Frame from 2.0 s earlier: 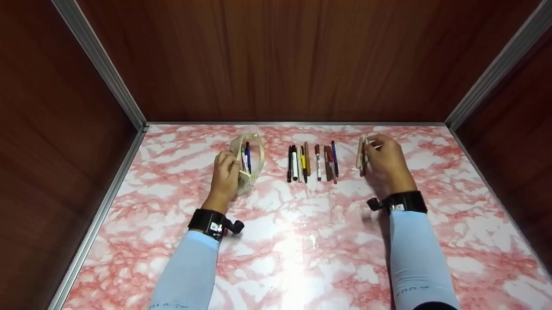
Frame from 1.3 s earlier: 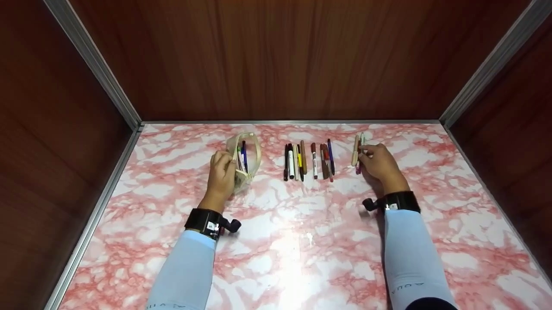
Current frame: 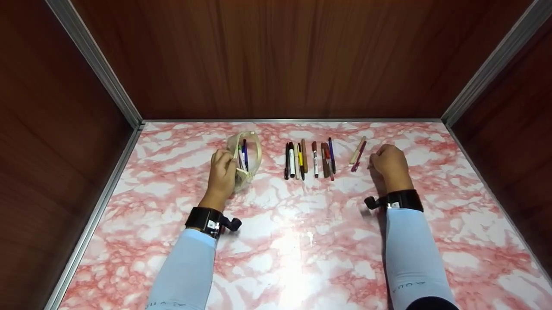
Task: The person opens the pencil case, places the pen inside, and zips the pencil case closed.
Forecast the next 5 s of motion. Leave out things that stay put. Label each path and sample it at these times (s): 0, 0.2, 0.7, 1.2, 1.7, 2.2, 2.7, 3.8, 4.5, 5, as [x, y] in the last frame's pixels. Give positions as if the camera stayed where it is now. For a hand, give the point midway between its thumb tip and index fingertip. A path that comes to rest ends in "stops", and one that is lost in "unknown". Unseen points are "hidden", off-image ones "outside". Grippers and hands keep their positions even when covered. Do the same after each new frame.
mint green pen: hidden hidden [376, 153] [357, 134] [309, 132] [266, 141] [243, 159] hidden hidden hidden
right hand: [379, 155] [381, 155] [379, 142] [357, 131] [311, 131] [268, 140] [248, 155] [354, 138] [362, 150] [367, 153]

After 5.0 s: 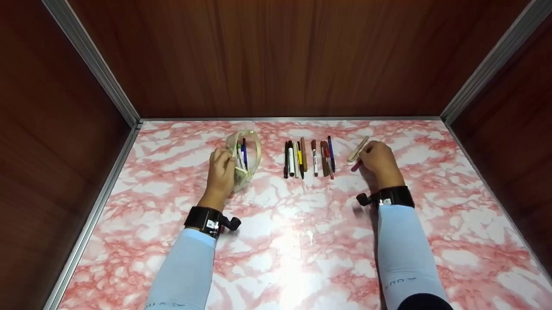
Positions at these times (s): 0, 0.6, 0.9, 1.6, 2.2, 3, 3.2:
magenta pen: [360, 161] [362, 164] [364, 164] [361, 145] [309, 135] [249, 149] [237, 157]
right hand: [366, 151] [367, 153] [369, 152] [367, 135] [316, 128] [256, 146] [251, 149]

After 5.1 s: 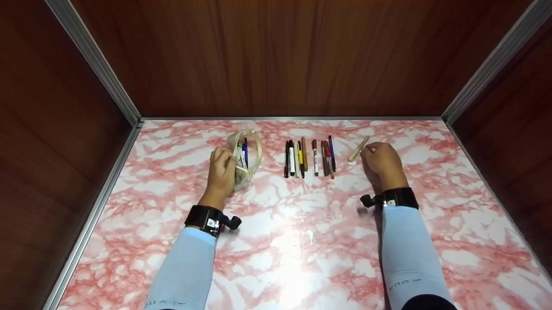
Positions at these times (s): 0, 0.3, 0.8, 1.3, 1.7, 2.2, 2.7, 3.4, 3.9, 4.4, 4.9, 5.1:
beige pen: [359, 148] [359, 148] [359, 149] [362, 158] [368, 159] [352, 149] [325, 146] [268, 147] [249, 152] hidden hidden hidden
right hand: [368, 146] [371, 150] [367, 141] [368, 149] [374, 148] [360, 137] [334, 132] [280, 132] [256, 143] [257, 149] [310, 136] [327, 136]

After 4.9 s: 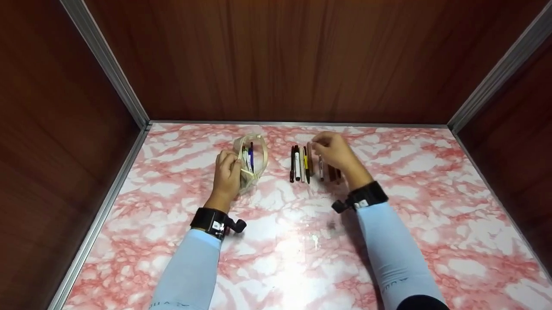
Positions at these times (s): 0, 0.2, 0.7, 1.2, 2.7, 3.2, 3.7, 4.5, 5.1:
blue pen: [338, 160] [338, 160] [338, 160] [338, 160] [349, 166] [351, 153] [341, 141] [290, 143] [261, 152]
right hand: [316, 142] [333, 142] [347, 149] [347, 155] [353, 156] [355, 145] [345, 137] [295, 140] [265, 148]

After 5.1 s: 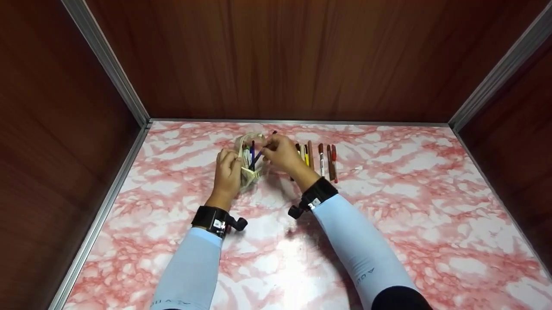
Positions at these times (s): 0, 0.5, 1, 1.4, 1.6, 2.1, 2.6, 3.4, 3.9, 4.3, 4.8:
blue pen: [262, 151] [246, 157] stops
red pen: [335, 163] [335, 163] [335, 163] [335, 163] [335, 163] [340, 163] [341, 164] [343, 162] [341, 155] [333, 146] [303, 147]
right hand: [266, 147] [256, 154] [301, 145] [334, 142] [338, 145] [337, 157] [338, 155] [344, 152] [346, 145] [339, 138] [309, 140]

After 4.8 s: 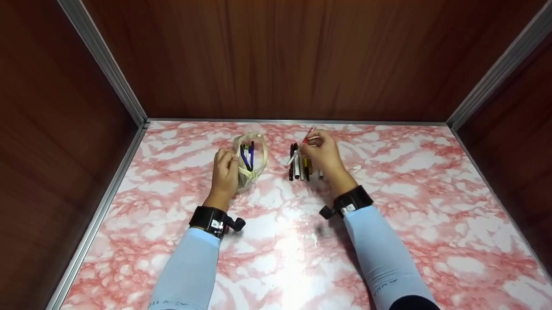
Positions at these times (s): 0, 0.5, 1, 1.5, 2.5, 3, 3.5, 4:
red pen: [301, 146] [268, 145] [242, 156] stops
right hand: [307, 140] [277, 139] [253, 154] [282, 147] [336, 148] [333, 152] [334, 156] [335, 157]

